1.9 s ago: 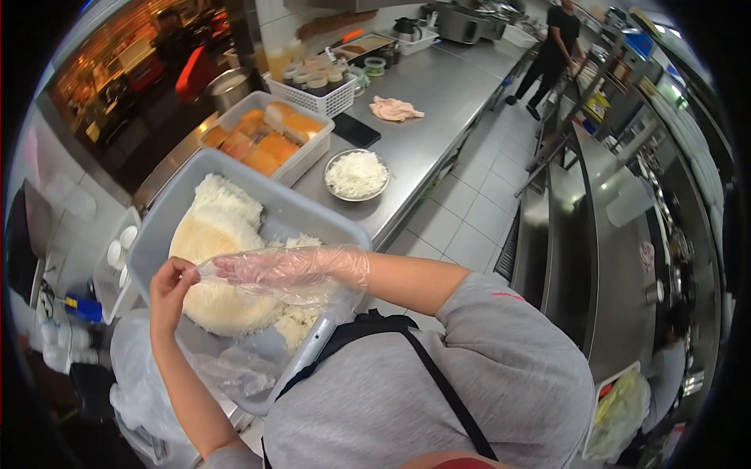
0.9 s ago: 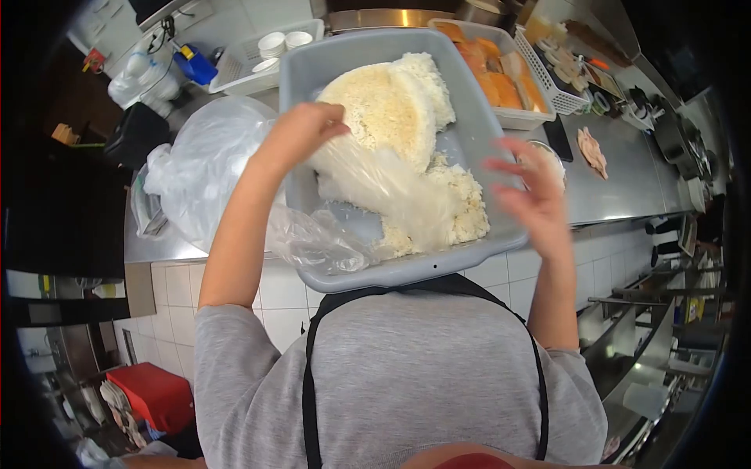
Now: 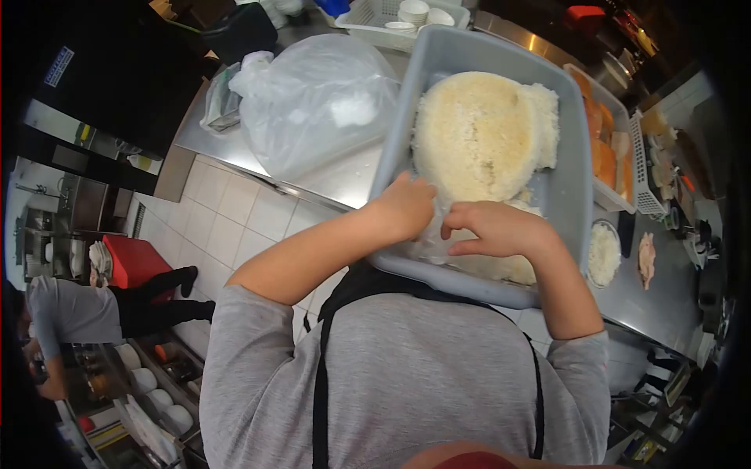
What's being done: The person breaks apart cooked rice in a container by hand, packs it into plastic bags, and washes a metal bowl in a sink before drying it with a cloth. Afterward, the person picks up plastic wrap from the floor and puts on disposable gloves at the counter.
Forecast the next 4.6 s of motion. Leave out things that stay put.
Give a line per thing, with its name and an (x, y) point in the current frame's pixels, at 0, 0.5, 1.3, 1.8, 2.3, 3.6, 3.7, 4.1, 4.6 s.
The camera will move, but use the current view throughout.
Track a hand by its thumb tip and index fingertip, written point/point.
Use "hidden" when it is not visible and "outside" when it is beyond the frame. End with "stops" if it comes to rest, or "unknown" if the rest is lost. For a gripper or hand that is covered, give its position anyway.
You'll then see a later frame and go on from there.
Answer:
small metal bowl: (603, 253) (603, 253) (603, 253) (603, 253) (603, 253) (603, 253) (603, 253) (602, 257) (621, 236)
clear plastic bag with blue print: hidden outside outside outside (299, 10) (565, 299) (555, 260) (452, 175) (375, 188)
clear disposable glove: (437, 232) (450, 242) stops
left hand: (413, 237)/(418, 214) outside outside outside (289, 37)/(337, 16) (537, 255)/(584, 258) (520, 221)/(593, 215) (400, 133)/(512, 81) (366, 151)/(384, 110)
right hand: (455, 254)/(453, 238) (386, 166)/(404, 157) (370, 157)/(392, 157) (368, 160)/(395, 157) (425, 88)/(442, 84) (613, 301)/(615, 291) (621, 295)/(615, 292) (602, 277)/(600, 271) (634, 272)/(630, 259)

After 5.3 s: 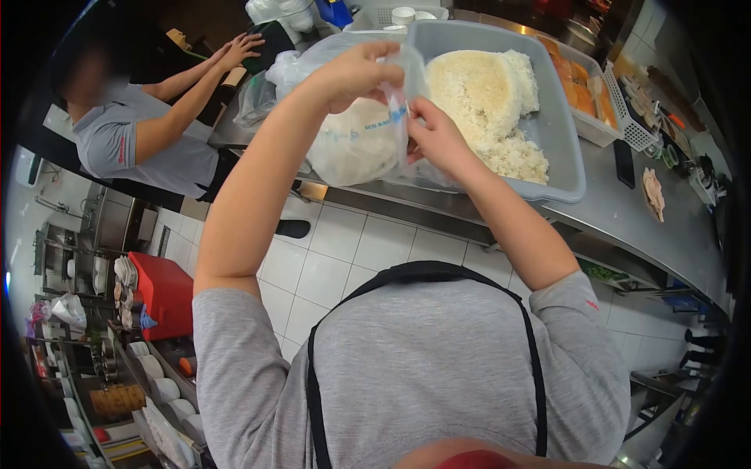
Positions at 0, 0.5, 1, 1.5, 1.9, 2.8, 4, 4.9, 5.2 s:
small metal bowl: (358, 138) (298, 157) (221, 208) (172, 230) (152, 228) (135, 218) (135, 134) stops
clear plastic bag with blue print: (361, 127) (312, 189) (215, 251) (175, 256) (147, 263) (119, 262) (99, 220) (98, 186) (96, 182)
left hand: (404, 79)/(404, 52) (235, 165)/(232, 132) (190, 226)/(183, 206) (151, 251)/(146, 241) (135, 270)/(132, 272) (114, 269)/(114, 268) (96, 225)/(96, 225) (92, 186)/(91, 184) (99, 179)/(99, 177)
right hand: (401, 122)/(404, 124) (303, 143)/(298, 139) (208, 195)/(204, 191) (165, 218)/(162, 214) (147, 211)/(151, 207) (128, 212)/(129, 212) (125, 143)/(127, 143) (98, 187)/(98, 185) (91, 181)/(91, 180)

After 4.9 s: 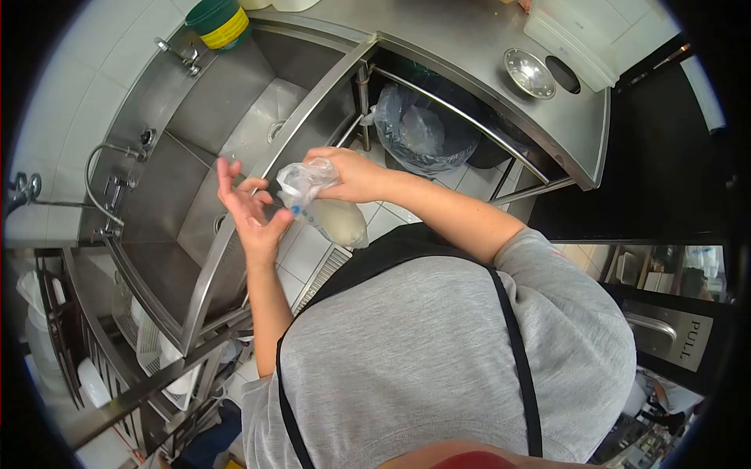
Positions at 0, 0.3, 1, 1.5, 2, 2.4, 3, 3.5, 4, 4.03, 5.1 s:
small metal bowl: (529, 73) (529, 73) (529, 73) (529, 73) (529, 73) (529, 73) (529, 73) (529, 73) (529, 73) (529, 73) (426, 10)
clear plastic bag with blue print: (323, 202) (312, 168) (348, 160) (390, 48) (403, 50) (443, 62) (482, 53) (486, 35) (525, 38) (531, 39) (565, 75)
left hand: (299, 208)/(247, 160) (316, 147)/(302, 123) (383, 137)/(381, 121) (369, 11)/(373, 11) (378, 21)/(377, 25) (430, 33)/(428, 34) (494, 50)/(493, 40) (489, 16)/(492, 11) (527, 21)/(525, 12) (535, 24)/(534, 15) (346, 37)/(330, 34)
right hand: (317, 202)/(305, 182) (275, 154)/(263, 137) (397, 109)/(387, 98) (369, 51)/(345, 50) (396, 64)/(383, 76) (458, 34)/(445, 41) (504, 42)/(505, 26) (491, 20)/(499, 18) (533, 30)/(537, 25) (540, 33)/(544, 28) (456, 1)/outside

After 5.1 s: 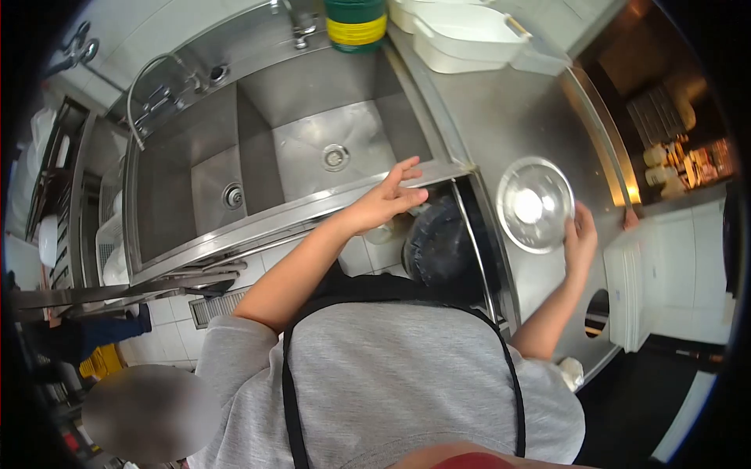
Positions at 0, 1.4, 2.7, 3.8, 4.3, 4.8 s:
small metal bowl: (535, 205) (301, 104) (310, 76) (264, 115) (257, 108) (271, 117)
blue-green dish sponge: hidden (346, 2) (356, 3) (251, 110) (251, 120) (240, 90)
left hand: (426, 201)/(422, 165) (272, 104)/(294, 106) (287, 80)/(295, 87) (236, 110)/(241, 116) (229, 104)/(237, 106) (245, 120)/(246, 105)
right hand: (569, 219)/(574, 202) (287, 83)/(291, 83) (356, 11)/(353, 3) (248, 109)/(249, 99) (239, 113)/(241, 108) (250, 103)/(242, 97)

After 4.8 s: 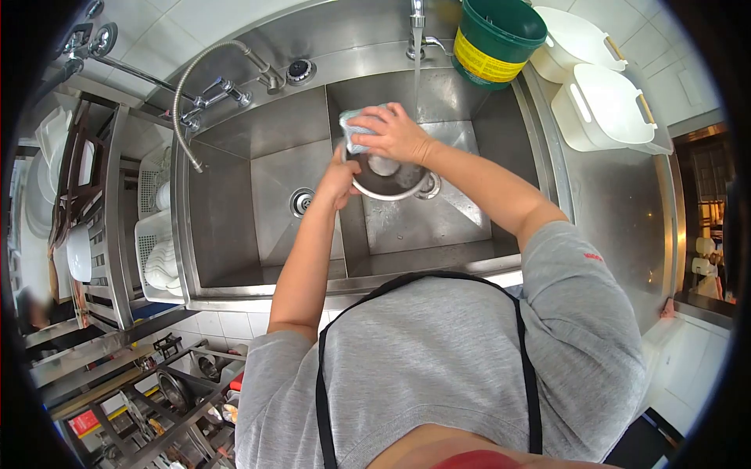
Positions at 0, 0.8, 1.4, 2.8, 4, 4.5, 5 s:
small metal bowl: (388, 164) (411, 153) (423, 144) (400, 123) (420, 121) (415, 116) (413, 108)
blue-green dish sponge: (356, 129) (392, 165) (409, 156) (513, 25) (498, 28) stops
left hand: (359, 170)/(355, 140) (373, 147)/(396, 154) (390, 141)/(399, 148) (384, 137)/(373, 120) (394, 105)/(390, 108) (385, 107)/(387, 105) (408, 105)/(424, 86)
right hand: (368, 150)/(358, 140) (384, 162)/(385, 151) (401, 130)/(407, 126) (538, 6)/outside (408, 114)/(412, 109) (417, 132)/(418, 127) (431, 111)/(425, 119)

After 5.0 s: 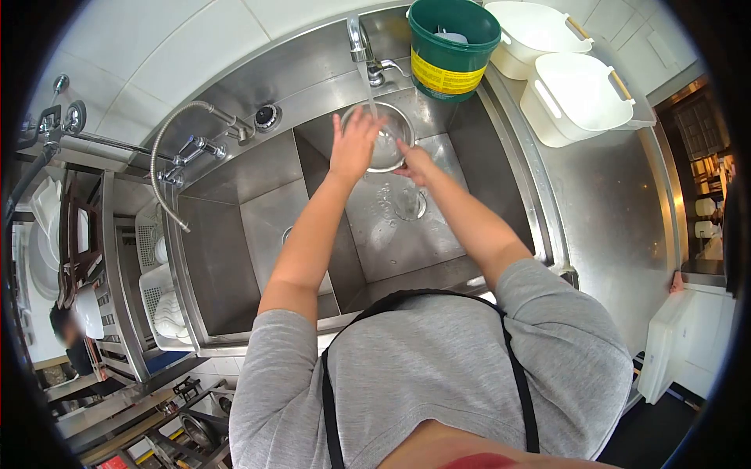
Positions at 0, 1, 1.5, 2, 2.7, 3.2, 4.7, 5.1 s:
small metal bowl: (379, 137) (395, 161) (388, 152) (389, 160) (400, 156) (387, 138) (514, 457) outside
left hand: (371, 139)/(382, 117) (371, 168)/(371, 162) (360, 160)/(361, 157) (363, 169)/(365, 166) (373, 143)/(372, 137) (358, 127)/(353, 120) (510, 453)/(508, 460) outside
right hand: (397, 138)/(394, 146) (381, 163)/(384, 133) (368, 173)/(365, 173) (384, 152)/(385, 145) (398, 83)/(399, 80) (397, 49)/(390, 53) outside outside

